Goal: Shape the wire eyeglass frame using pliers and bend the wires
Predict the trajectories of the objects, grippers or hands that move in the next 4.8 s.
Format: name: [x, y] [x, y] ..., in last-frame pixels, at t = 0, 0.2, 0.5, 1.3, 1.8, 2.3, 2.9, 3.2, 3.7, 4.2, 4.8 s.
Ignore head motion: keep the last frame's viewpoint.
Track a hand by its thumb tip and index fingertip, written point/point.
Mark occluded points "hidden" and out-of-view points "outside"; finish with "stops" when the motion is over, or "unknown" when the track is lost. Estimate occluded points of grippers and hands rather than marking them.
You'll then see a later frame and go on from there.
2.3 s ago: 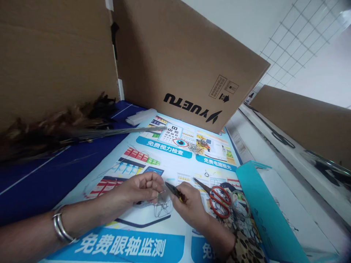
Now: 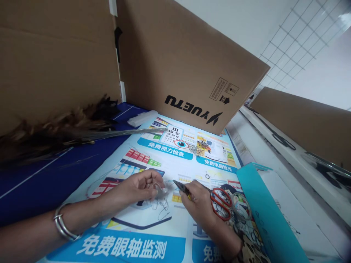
yellow-handled needle-nose pliers: [185, 190] [188, 191] [187, 193] [185, 194] [185, 195] [185, 196] [185, 195] [185, 196] [184, 197] stops
thin wire eyeglass frame: [161, 191] [162, 191] [162, 191] [162, 191] [162, 193] [161, 190] [162, 189] [162, 191] [163, 192] [162, 199] [161, 193]
left hand: [160, 192]/[162, 185] [160, 191]/[162, 183] [159, 191]/[162, 183] [158, 192]/[163, 182] [159, 192]/[162, 189] [157, 194]/[163, 186] [158, 194]/[164, 186] [158, 197]/[163, 188] [162, 193]/[161, 192] [161, 197]/[160, 194] [159, 189]/[155, 191]
right hand: [183, 191]/[182, 193] [187, 191]/[185, 192] [190, 194]/[186, 191] [189, 195]/[185, 193] [188, 196]/[184, 194] [188, 195]/[185, 195] [189, 196]/[185, 193] [188, 196]/[184, 193] [187, 196]/[183, 196] stops

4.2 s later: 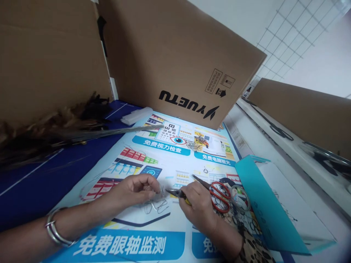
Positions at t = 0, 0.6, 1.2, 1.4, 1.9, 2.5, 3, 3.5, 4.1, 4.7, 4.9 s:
yellow-handled needle-nose pliers: [180, 194] [179, 193] [178, 195] [177, 195] [175, 196] [173, 193] [173, 178] [175, 180] stops
thin wire eyeglass frame: [159, 196] [157, 190] [158, 197] [158, 196] [158, 196] [158, 190] [156, 174] [159, 175] stops
left hand: [158, 194]/[157, 191] [155, 186]/[152, 188] [158, 191]/[155, 193] [159, 193]/[157, 191] [159, 193]/[154, 192] [159, 190]/[151, 187] [156, 173]/[151, 172] [157, 178]/[154, 174] [159, 178]/[153, 176] [157, 177]/[156, 177] [156, 178]/[156, 178]
right hand: [183, 194]/[180, 194] [183, 193]/[180, 191] [180, 195]/[176, 193] [178, 196]/[175, 194] [177, 198]/[174, 195] [177, 195]/[176, 195] [173, 183]/[174, 182] [176, 183]/[176, 183] stops

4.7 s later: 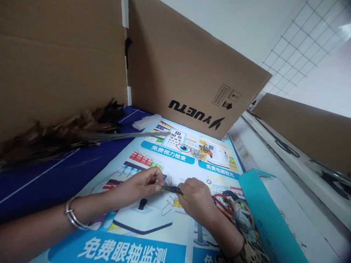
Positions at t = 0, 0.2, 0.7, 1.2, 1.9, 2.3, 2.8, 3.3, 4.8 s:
thin wire eyeglass frame: [165, 183] [164, 183] [165, 184] [164, 187] [162, 188] [162, 188] [163, 189] stops
left hand: [163, 185]/[161, 184] [162, 184]/[161, 184] [162, 186]/[160, 185] [162, 182]/[162, 188] [164, 182]/[159, 190] [165, 182]/[159, 191] [165, 182]/[160, 191] [165, 184]/[160, 193] [165, 185]/[160, 194]
right hand: [180, 192]/[181, 194] [180, 192]/[180, 193] [180, 192]/[181, 193] [180, 193]/[183, 195] [178, 197]/[180, 196] [178, 197]/[180, 197] [179, 197]/[180, 198] [179, 200]/[180, 200] [177, 200]/[180, 202]

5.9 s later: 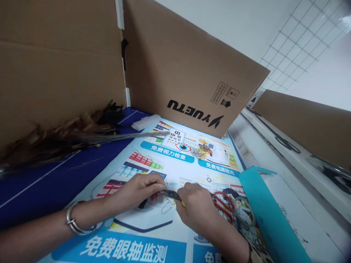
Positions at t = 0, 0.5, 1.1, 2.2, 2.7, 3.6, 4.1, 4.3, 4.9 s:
yellow-handled needle-nose pliers: [175, 195] [176, 195] [175, 195] [180, 189] [176, 189] [178, 189] [175, 192] stops
left hand: [165, 185]/[161, 194] [165, 185]/[161, 194] [165, 185]/[161, 193] [161, 181]/[157, 189] [162, 186]/[159, 192] [160, 182]/[157, 188] [160, 187]/[157, 194] [159, 189]/[156, 198] [161, 183]/[156, 191]
right hand: [179, 199]/[180, 200] [178, 199]/[180, 200] [179, 199]/[180, 200] [180, 193]/[181, 194] [169, 195]/[166, 191] [169, 195]/[173, 198] [167, 199]/[174, 203] [166, 200]/[175, 204] [167, 196]/[172, 202]

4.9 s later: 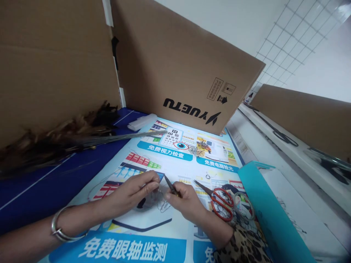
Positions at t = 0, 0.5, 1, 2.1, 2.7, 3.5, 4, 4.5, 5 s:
yellow-handled needle-nose pliers: [173, 188] [178, 187] [174, 193] [174, 196] [174, 194] [174, 196] [173, 196] [171, 198] [171, 198]
thin wire eyeglass frame: [161, 192] [154, 187] [157, 190] [157, 194] [156, 190] [154, 190] [155, 191] [154, 194] [154, 195]
left hand: [158, 182]/[153, 190] [155, 178]/[152, 187] [154, 184]/[152, 190] [154, 189]/[153, 195] [154, 184]/[153, 191] [153, 177]/[154, 187] [155, 182]/[155, 190] [156, 184]/[154, 192] [156, 185]/[153, 194]
right hand: [164, 195]/[170, 200] [176, 192]/[176, 192] [174, 198]/[176, 199] [174, 200]/[177, 201] [173, 199]/[176, 201] [175, 199]/[177, 202] [173, 200]/[177, 205] [173, 203]/[173, 207] [172, 204]/[173, 208]

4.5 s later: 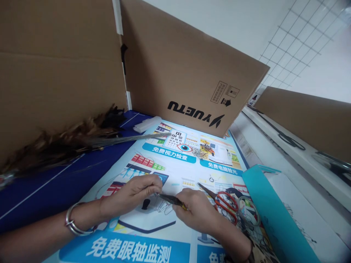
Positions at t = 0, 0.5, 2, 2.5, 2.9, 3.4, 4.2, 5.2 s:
yellow-handled needle-nose pliers: [175, 200] [175, 201] [178, 192] [179, 191] [183, 190] [180, 192] [183, 192] [180, 192]
thin wire eyeglass frame: [159, 196] [159, 197] [163, 196] [165, 197] [168, 198] [168, 202] [169, 200] [169, 198]
left hand: [161, 186]/[158, 194] [160, 187]/[157, 196] [161, 184]/[159, 191] [161, 192]/[161, 192] [161, 202]/[163, 196] [158, 200]/[161, 199] [159, 202]/[162, 207] [162, 198]/[163, 203]
right hand: [177, 206]/[177, 210] [176, 207]/[177, 211] [172, 199]/[172, 201] [172, 199]/[173, 199] [176, 196]/[176, 197] [175, 199]/[173, 199] [177, 196]/[176, 196] [175, 198]/[173, 198]

